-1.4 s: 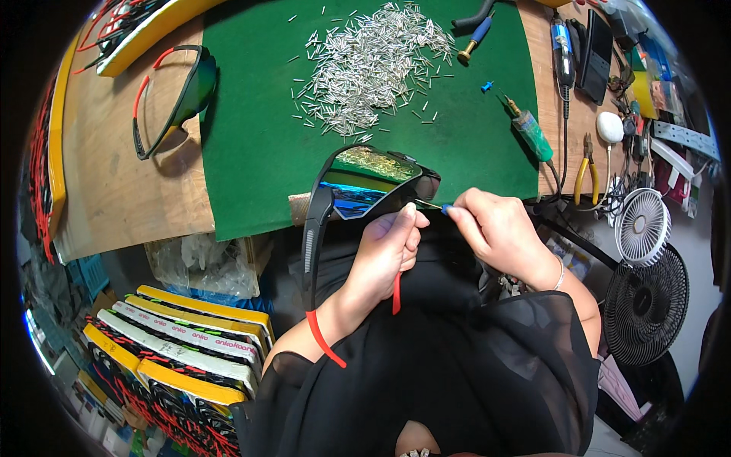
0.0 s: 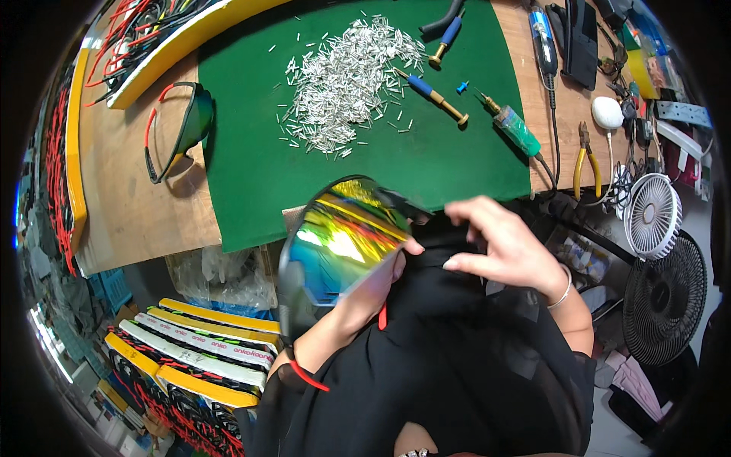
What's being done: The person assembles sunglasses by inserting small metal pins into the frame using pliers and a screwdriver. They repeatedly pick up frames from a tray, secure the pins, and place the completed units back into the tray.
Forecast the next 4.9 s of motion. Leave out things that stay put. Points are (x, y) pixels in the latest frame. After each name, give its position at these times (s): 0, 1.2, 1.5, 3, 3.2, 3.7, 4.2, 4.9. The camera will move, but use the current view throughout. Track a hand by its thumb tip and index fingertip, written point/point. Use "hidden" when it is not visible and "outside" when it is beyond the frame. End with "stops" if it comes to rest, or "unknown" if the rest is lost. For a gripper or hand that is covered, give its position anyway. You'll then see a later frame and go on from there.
black sunglasses with red tips and mirrored lenses: (354, 228) (415, 222) (401, 212) (334, 199) (338, 190) (337, 192) (334, 184) (339, 186)
green-handled tool with brass tip: (515, 129) (515, 129) (515, 129) (446, 170) (450, 163) (459, 146) (432, 139) (448, 134)
left hand: (396, 225)/(406, 225) (398, 243)/(408, 234) (405, 236)/(418, 236) (367, 204)/(383, 220) (373, 198)/(387, 217) stops
right hand: (448, 269)/(454, 219) (425, 212)/(420, 212) (418, 211)/(418, 214) (436, 181)/(435, 135) (444, 166)/(432, 131) (442, 161)/(430, 129) (438, 156)/(425, 108) (437, 152)/(416, 114)

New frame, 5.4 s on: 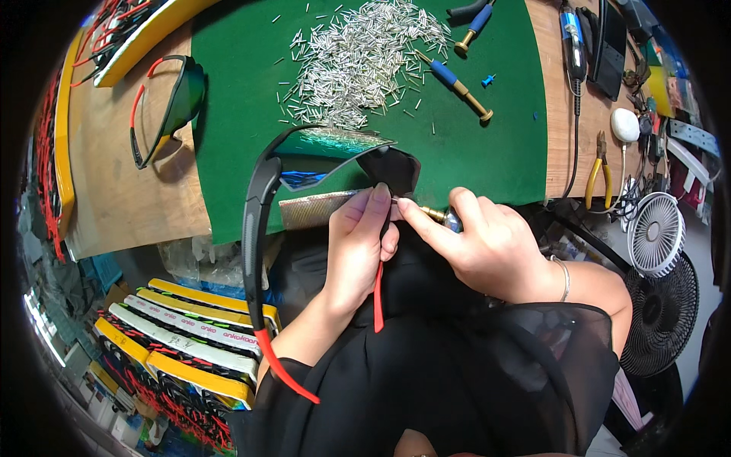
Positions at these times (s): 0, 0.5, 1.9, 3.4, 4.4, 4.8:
black sunglasses with red tips and mirrored lenses: (348, 158) (351, 158) (359, 144) (354, 134) (164, 250) (139, 202)
black sunglasses with red tips and mirrored lenses: (183, 103) (183, 103) (183, 103) (183, 103) (189, 121) (324, 131)
green-handled tool with brass tip: (453, 221) (454, 223) hidden (553, 127) stops
left hand: (378, 185)/(399, 209) (381, 185)/(400, 212) (381, 186)/(402, 207) (385, 205)/(386, 172) (149, 249)/(143, 238) (119, 208)/(104, 219)
right hand: (449, 229)/(417, 206) (448, 229)/(424, 202) (433, 221)/(423, 195) (383, 179)/(379, 128) (219, 90)/(206, 75) (411, 125)/(398, 103)

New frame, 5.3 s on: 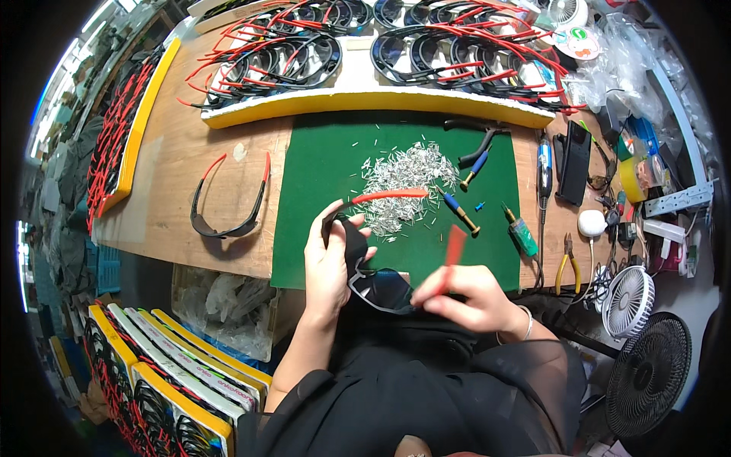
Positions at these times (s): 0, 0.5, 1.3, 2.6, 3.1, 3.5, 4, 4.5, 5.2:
black sunglasses with red tips and mirrored lenses: (371, 274) (401, 331) (389, 345) (388, 341) (389, 344) (412, 338) (440, 265) (440, 258) (379, 248)
blue and brass screwdriver: (458, 210) (458, 210) (462, 211) hidden hidden (453, 269) (486, 238) (483, 254) (442, 295)
left hand: (336, 219)/(342, 205) (406, 264)/(414, 257) (412, 292)/(428, 306) (416, 290)/(435, 310) (417, 292)/(437, 310) (422, 288)/(431, 286) (420, 293)/(430, 284) (424, 297)/(433, 286) (408, 280)/(420, 289)
right hand: (428, 305)/(419, 290) (414, 285)/(409, 268) (462, 221)/(469, 213) (440, 316)/(449, 297) (434, 288)/(439, 301) (442, 282)/(443, 275) (466, 246)/(468, 234) (461, 249)/(462, 232) (447, 304)/(441, 292)

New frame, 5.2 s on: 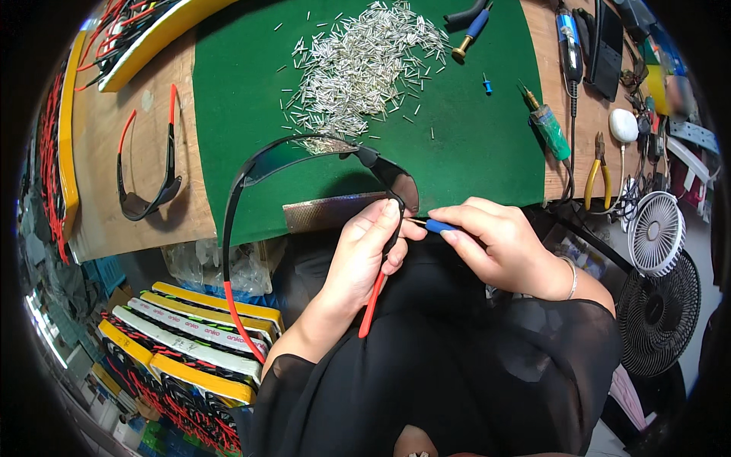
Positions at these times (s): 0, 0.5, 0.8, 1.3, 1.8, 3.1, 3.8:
black sunglasses with red tips and mirrored lenses: (343, 160) (344, 162) (345, 162) (358, 188) (358, 201) (373, 189) (375, 214)
blue and brass screwdriver: (443, 228) (441, 219) (441, 218) (445, 215) (438, 208) (451, 212) (453, 217)
left hand: (391, 202)/(410, 211) (392, 195)/(414, 219) (391, 194)/(413, 219) (395, 192)/(416, 213) (396, 192)/(415, 212) (398, 192)/(416, 208) (381, 190)/(409, 208)
right hand: (451, 235)/(441, 217) (450, 226)/(442, 208) (449, 222)/(441, 207) (441, 225)/(445, 204) (439, 222)/(445, 207) (442, 214)/(455, 186) (448, 221)/(455, 203)

